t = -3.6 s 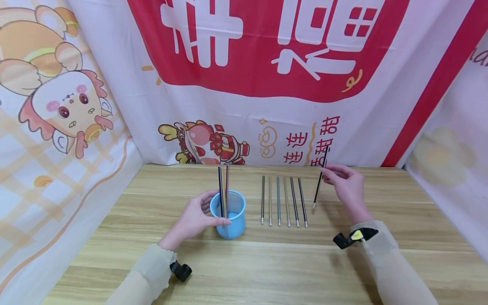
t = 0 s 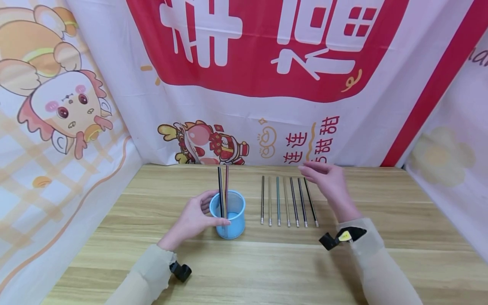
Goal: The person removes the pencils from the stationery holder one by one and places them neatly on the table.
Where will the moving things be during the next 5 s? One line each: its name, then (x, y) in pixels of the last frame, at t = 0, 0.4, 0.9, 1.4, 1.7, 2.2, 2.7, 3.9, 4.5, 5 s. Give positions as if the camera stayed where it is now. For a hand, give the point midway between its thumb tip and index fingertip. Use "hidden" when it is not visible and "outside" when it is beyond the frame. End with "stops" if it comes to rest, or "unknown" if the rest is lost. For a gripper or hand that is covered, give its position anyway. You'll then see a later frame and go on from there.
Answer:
red striped pencil: (227, 188) (227, 188) (227, 188) (227, 188) (227, 188) (227, 189) (229, 190) (232, 190) (235, 188) (240, 182)
right hand: (298, 163) (280, 166) (256, 172) (236, 182) (228, 187) (222, 186) (225, 186) (228, 182) (232, 177) (237, 176)

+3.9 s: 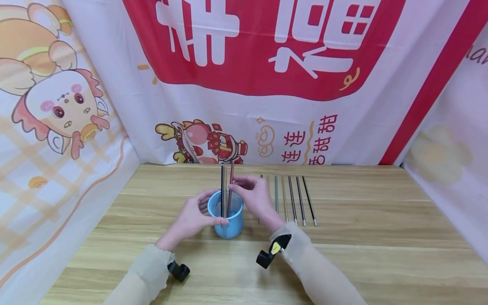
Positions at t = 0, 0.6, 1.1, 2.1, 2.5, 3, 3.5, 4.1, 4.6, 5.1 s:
red striped pencil: (230, 189) (233, 187) (238, 181) (256, 172) (268, 168) (281, 169) (293, 167) (302, 171) (310, 172) (318, 173)
right hand: (226, 181) (231, 177) (235, 175) (258, 161) (270, 157) (283, 157) (293, 158) (303, 159) (312, 161) (320, 162)

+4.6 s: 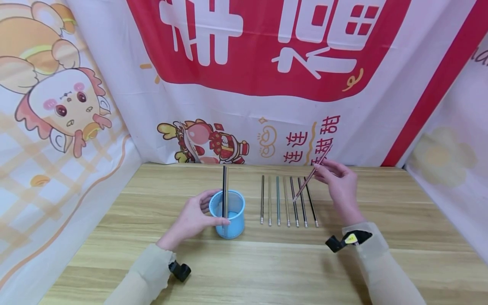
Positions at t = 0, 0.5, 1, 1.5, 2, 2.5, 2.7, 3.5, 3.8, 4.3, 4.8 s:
red striped pencil: (313, 173) (320, 174) (327, 175) (332, 176) (333, 182) (329, 191) (327, 195) (324, 200) stops
right hand: (314, 162) (322, 163) (328, 164) (332, 164) (331, 167) (323, 176) (320, 180) (314, 188) stops

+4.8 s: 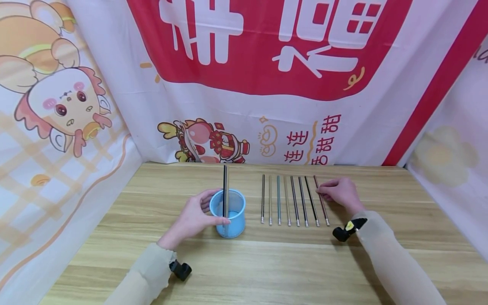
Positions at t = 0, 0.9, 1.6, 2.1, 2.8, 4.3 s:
tan wooden pencil: (227, 191) (227, 191) (227, 191) (227, 191) (227, 190) (236, 186)
right hand: (314, 188) (303, 171) (258, 174) (233, 181) (223, 180) (236, 170)

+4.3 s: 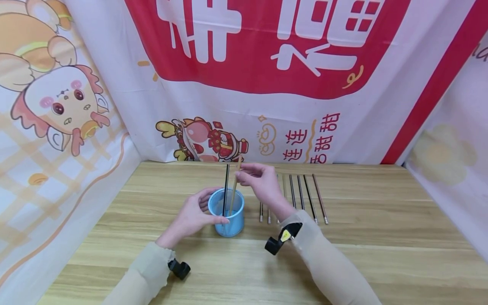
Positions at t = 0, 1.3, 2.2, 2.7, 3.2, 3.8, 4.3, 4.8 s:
tan wooden pencil: (235, 185) (282, 180) (320, 182) (335, 182) (334, 189) (330, 198) stops
right hand: (234, 169) (285, 155) (323, 159) (335, 160) (328, 173) (321, 182) (320, 182) (319, 173)

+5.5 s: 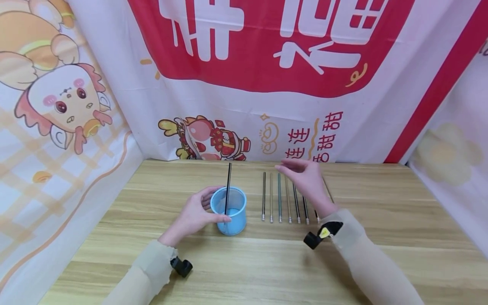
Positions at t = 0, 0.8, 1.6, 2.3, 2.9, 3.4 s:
dark striped pencil: (228, 189) (228, 189) (228, 190) (246, 176) (310, 158) (346, 165)
right hand: (275, 164) (229, 179) (221, 184) (242, 163) (310, 146) (340, 149)

